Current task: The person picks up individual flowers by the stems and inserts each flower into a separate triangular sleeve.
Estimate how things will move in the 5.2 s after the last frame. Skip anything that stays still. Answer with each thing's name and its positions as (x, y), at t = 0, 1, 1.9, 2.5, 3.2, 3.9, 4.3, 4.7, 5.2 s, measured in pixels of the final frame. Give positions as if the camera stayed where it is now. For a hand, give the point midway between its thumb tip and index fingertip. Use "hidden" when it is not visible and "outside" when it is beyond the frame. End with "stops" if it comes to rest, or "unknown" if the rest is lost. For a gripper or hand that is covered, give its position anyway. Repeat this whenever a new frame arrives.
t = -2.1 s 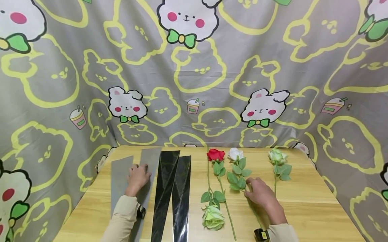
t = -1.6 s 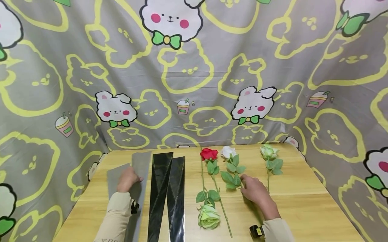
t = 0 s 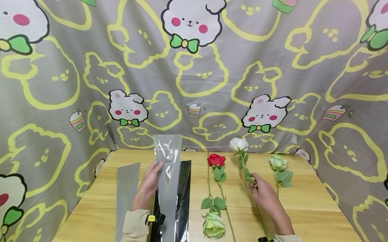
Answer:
white rose with leafy stem: (246, 171) (259, 136) (253, 113) (226, 124) (219, 129) (220, 133) (218, 134) (218, 131) (214, 129)
translucent gray triangular sleeve: (168, 178) (184, 186) (185, 187) (188, 184) (188, 183) (190, 185) (190, 186) (190, 187) (195, 184)
left hand: (163, 161) (184, 172) (188, 173) (191, 171) (192, 171) (194, 174) (193, 175) (194, 173) (197, 167)
right hand: (250, 181) (249, 153) (237, 131) (214, 143) (214, 140) (234, 123) (235, 124) (236, 119) (227, 109)

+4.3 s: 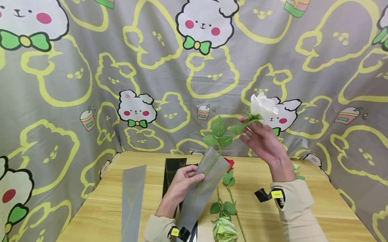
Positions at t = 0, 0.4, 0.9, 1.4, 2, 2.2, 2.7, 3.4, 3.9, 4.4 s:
white rose with leafy stem: (232, 132) (232, 129) (228, 127) (219, 131) (220, 141) (219, 143) (221, 144) (218, 152) (219, 151) (218, 156)
translucent gray triangular sleeve: (201, 187) (201, 188) (206, 184) (211, 187) (214, 192) (215, 190) (217, 190) (214, 195) (217, 190) (212, 192)
left hand: (204, 176) (205, 174) (208, 167) (205, 164) (206, 164) stops
right hand: (250, 122) (251, 117) (242, 106) (229, 118) (229, 127) (228, 128) (227, 131) (225, 140) (226, 135) (225, 140)

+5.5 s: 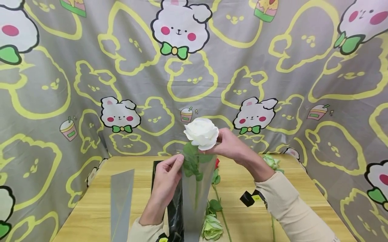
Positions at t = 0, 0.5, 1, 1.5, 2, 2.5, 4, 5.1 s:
white rose with leafy stem: (198, 161) (193, 159) (191, 162) (187, 163) (190, 162) (194, 159) (191, 143) (189, 146)
translucent gray triangular sleeve: (195, 194) (191, 187) (189, 189) (185, 187) (194, 187) (200, 185) (192, 173) (190, 176)
left hand: (185, 158) (182, 152) (179, 150) (173, 149) (181, 151) (197, 159) (199, 151) (198, 150)
right hand: (201, 147) (198, 146) (195, 149) (201, 147) (200, 146) (205, 142) (204, 133) (203, 135)

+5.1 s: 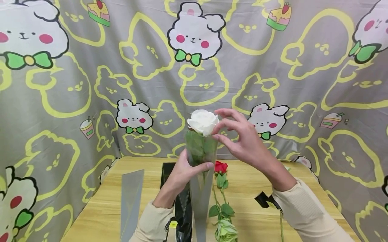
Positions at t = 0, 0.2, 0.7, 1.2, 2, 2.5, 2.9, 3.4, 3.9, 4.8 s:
translucent gray triangular sleeve: (201, 177) (203, 176) (199, 175) (203, 173) (200, 173) (201, 169) (200, 173) (206, 172) (191, 173) (202, 175)
left hand: (208, 152) (209, 150) (206, 147) (192, 134) (191, 133) (190, 138) (193, 138) (197, 137) (196, 138) (195, 142)
right hand: (215, 137) (212, 134) (218, 136) (218, 141) (210, 167) (213, 159) (221, 146) (221, 141) (220, 145) (225, 139)

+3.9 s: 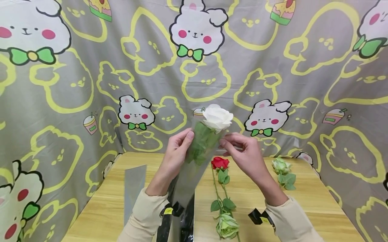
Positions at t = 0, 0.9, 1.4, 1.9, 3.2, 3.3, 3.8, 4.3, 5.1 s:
white rose with leafy stem: (205, 142) (209, 144) (210, 139) (211, 136) (204, 140) (204, 141) (208, 141) (202, 142) (198, 143)
translucent gray triangular sleeve: (193, 168) (204, 170) (198, 164) (201, 161) (199, 167) (199, 167) (208, 166) (195, 164) (197, 167)
left hand: (198, 134) (197, 138) (197, 139) (199, 136) (199, 125) (200, 124) (198, 124) (192, 128) (183, 124)
right hand: (222, 141) (227, 135) (230, 130) (231, 123) (221, 126) (220, 128) (224, 127) (223, 129) (218, 127)

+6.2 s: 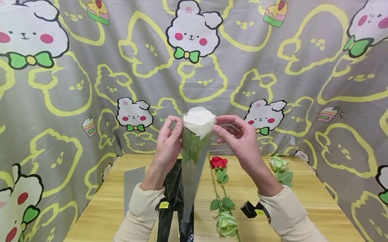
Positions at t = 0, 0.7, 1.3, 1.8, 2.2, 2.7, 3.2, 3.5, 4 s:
white rose with leafy stem: (195, 144) (200, 147) (197, 143) (194, 138) (195, 140) (198, 145) (206, 144) (208, 137) (203, 139)
translucent gray triangular sleeve: (193, 164) (198, 163) (196, 160) (198, 156) (196, 157) (193, 160) (207, 158) (212, 154) (204, 153)
left hand: (182, 124) (187, 125) (183, 119) (176, 110) (176, 112) (187, 119) (192, 119) (208, 137) (206, 139)
right hand: (216, 126) (220, 121) (222, 116) (210, 149) (212, 142) (223, 117) (224, 112) (220, 107) (222, 108)

